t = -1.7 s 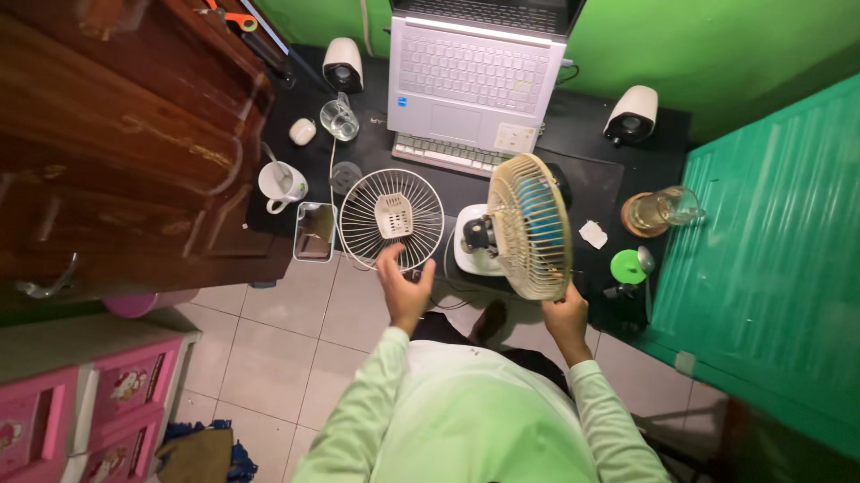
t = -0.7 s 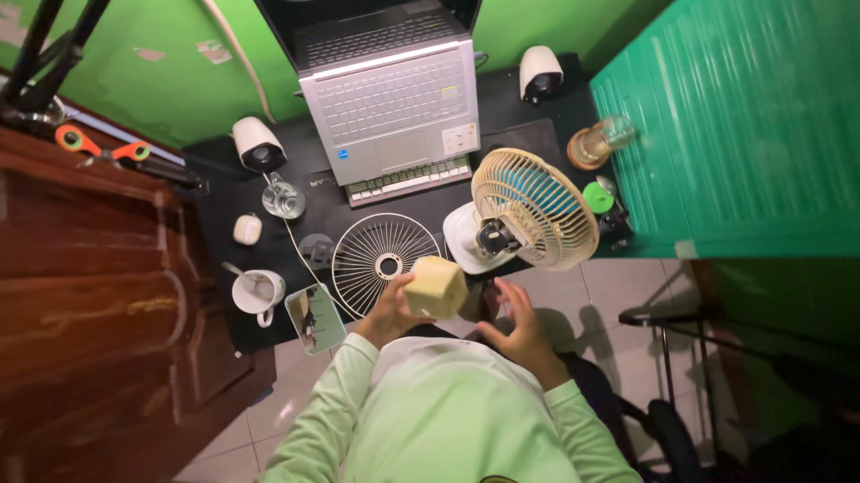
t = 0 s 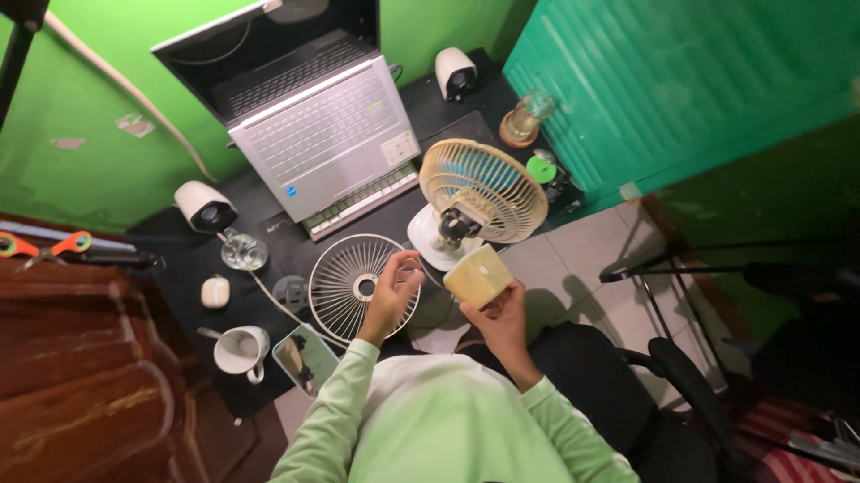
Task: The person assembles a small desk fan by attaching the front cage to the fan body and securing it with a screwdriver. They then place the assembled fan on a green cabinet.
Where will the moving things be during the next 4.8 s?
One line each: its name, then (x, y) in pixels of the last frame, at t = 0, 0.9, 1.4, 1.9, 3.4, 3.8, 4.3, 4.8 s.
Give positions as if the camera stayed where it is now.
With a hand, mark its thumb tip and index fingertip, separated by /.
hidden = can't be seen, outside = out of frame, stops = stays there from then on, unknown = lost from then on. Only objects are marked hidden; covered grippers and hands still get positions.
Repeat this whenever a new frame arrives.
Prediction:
beige plastic motor cover: (478, 278) (467, 236) (465, 231) (468, 227) (469, 230) (470, 231) (467, 235) (465, 236)
left hand: (421, 275)/(418, 254) (489, 265)/(448, 218) (480, 258)/(449, 213) (479, 260)/(450, 211) (478, 260)/(448, 215) (478, 260)/(448, 216) (480, 261)/(446, 220) (473, 265)/(447, 220)
right hand: (463, 306)/(495, 277) (460, 273)/(482, 250) (457, 267)/(478, 247) (468, 271)/(485, 251) (508, 257)/(520, 243) (534, 225)/(556, 205) (523, 216)/(551, 189) (521, 219)/(548, 189)

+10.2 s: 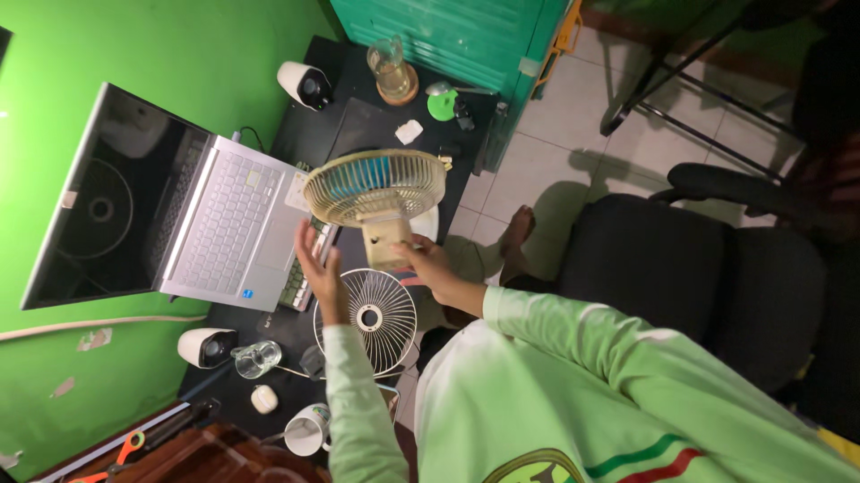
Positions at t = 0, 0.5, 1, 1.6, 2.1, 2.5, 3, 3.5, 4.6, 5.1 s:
beige desk fan with blue blades: (378, 196) (370, 192) (371, 196) (377, 187) (376, 187) (380, 183) (374, 185) (368, 187) (398, 216) (398, 216)
beige plastic motor cover: (387, 243) (410, 229) (412, 223) (412, 217) (415, 217) (415, 217) (411, 218) (400, 208) (430, 214) (428, 210)
left hand: (339, 249)/(304, 222) (340, 234)/(315, 224) (356, 240)/(319, 229) (370, 230)/(320, 198) (365, 216)/(319, 187) (364, 204)/(336, 170) (365, 206)/(311, 173) (420, 233)/(374, 219) (440, 236)/(419, 237) (440, 228)/(423, 238)
right hand: (396, 247)/(404, 241) (423, 216)/(423, 218) (408, 249)/(426, 199) (408, 244)/(427, 197) (411, 243)/(428, 198) (412, 243)/(428, 196) (410, 253)/(427, 190) (409, 240)/(422, 181) (468, 166)/(468, 158) (481, 172)/(475, 167)

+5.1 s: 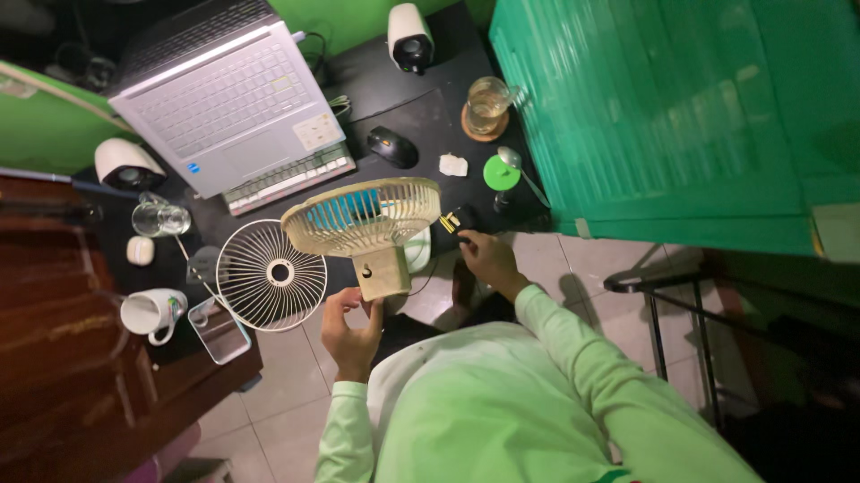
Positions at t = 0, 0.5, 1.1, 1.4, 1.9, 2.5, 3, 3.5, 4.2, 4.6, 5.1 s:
beige desk fan with blue blades: (365, 223) (365, 223) (365, 223) (357, 225) (371, 215) (425, 217) (423, 226) (398, 214) (356, 228) stops
beige plastic motor cover: (382, 272) (376, 278) (366, 289) (345, 296) (347, 288) (398, 279) (400, 286) (400, 267) (386, 270) stops
left hand: (380, 297)/(358, 295) (376, 302)/(354, 300) (368, 314)/(345, 309) (345, 322)/(322, 316) (328, 326)/(307, 315) (342, 350)/(341, 332) (373, 312)/(392, 299) (389, 292)/(402, 285) (367, 292)/(391, 286) (370, 297)/(394, 287) (371, 299)/(397, 289)
right hand: (462, 247)/(461, 236) (462, 234)/(465, 220) (438, 254)/(440, 242) (392, 316)/(386, 273) (384, 305)/(385, 280) (414, 306)/(420, 292) (438, 304)/(442, 304) (449, 290)/(448, 285) (463, 230)/(469, 221) (461, 224)/(466, 219) (477, 223)/(496, 190)

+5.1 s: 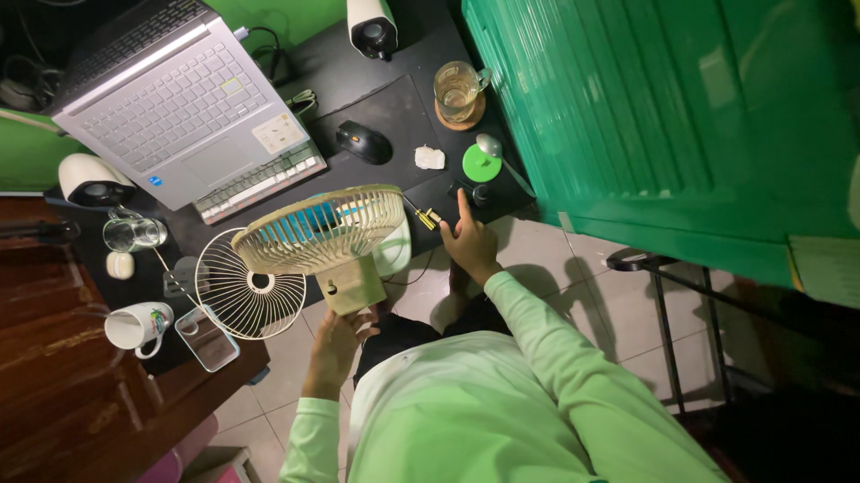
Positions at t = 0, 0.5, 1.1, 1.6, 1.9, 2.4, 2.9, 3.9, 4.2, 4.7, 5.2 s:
beige desk fan with blue blades: (327, 236) (330, 237) (329, 241) (335, 242) (333, 242) (335, 242) (337, 245) (341, 247) (341, 241) (346, 237) (359, 221)
beige plastic motor cover: (351, 284) (355, 286) (358, 290) (362, 291) (361, 291) (363, 293) (363, 295) (367, 296) (367, 291) (372, 288) (384, 273)
small black gadget: (476, 196) (476, 196) (492, 205) (497, 206) (494, 204) (468, 186) (459, 206) (437, 216) (417, 212) stops
left hand: (330, 311)/(359, 298) (335, 315)/(362, 302) (340, 317)/(364, 302) (345, 322)/(368, 304) (344, 323)/(367, 303) (345, 322)/(368, 305) (347, 321)/(370, 305) (349, 323)/(371, 299) (350, 320)/(372, 300) (352, 312)/(374, 295) (367, 295)/(386, 286)
right hand: (443, 225)/(462, 191) (437, 218)/(442, 194) (484, 213)/(500, 191) (476, 218)/(491, 194) (475, 218)/(485, 202) (455, 204)/(462, 185) (442, 220)/(450, 198) (421, 219)/(429, 201) (507, 182)/(507, 176) (483, 206)/(495, 207) (480, 235)/(480, 237)

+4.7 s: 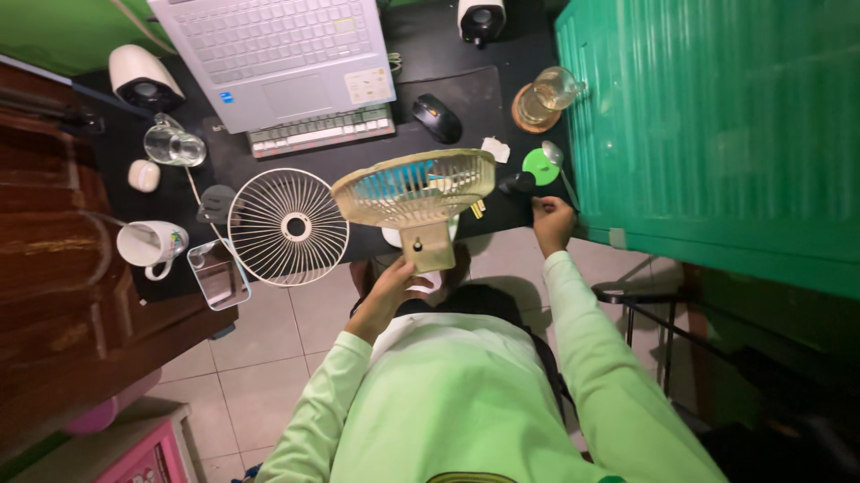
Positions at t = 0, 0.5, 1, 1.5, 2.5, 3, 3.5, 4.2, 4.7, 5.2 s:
beige desk fan with blue blades: (417, 192) (431, 180) (390, 167) (391, 150) (390, 157) (397, 157) (390, 149) (401, 157) (388, 155) (377, 159)
beige plastic motor cover: (429, 247) (443, 235) (402, 228) (404, 209) (404, 216) (408, 213) (404, 204) (411, 206) (402, 207) (389, 216)
left hand: (409, 265)/(425, 255) (426, 252)/(438, 250) (385, 232)/(399, 244) (385, 213)/(400, 227) (384, 218)/(399, 233) (387, 216)/(405, 235) (377, 206)/(406, 228) (390, 212)/(414, 233) (381, 214)/(403, 229) (371, 221)/(393, 231)
right hand: (532, 197)/(542, 201) (529, 222)/(527, 225) (413, 267)/(416, 265) (411, 245)/(414, 241) (404, 254)/(410, 249) (418, 253)/(426, 247) (412, 247)/(417, 237) (417, 249)/(426, 238) (405, 259)/(414, 245) (419, 243)/(415, 236)

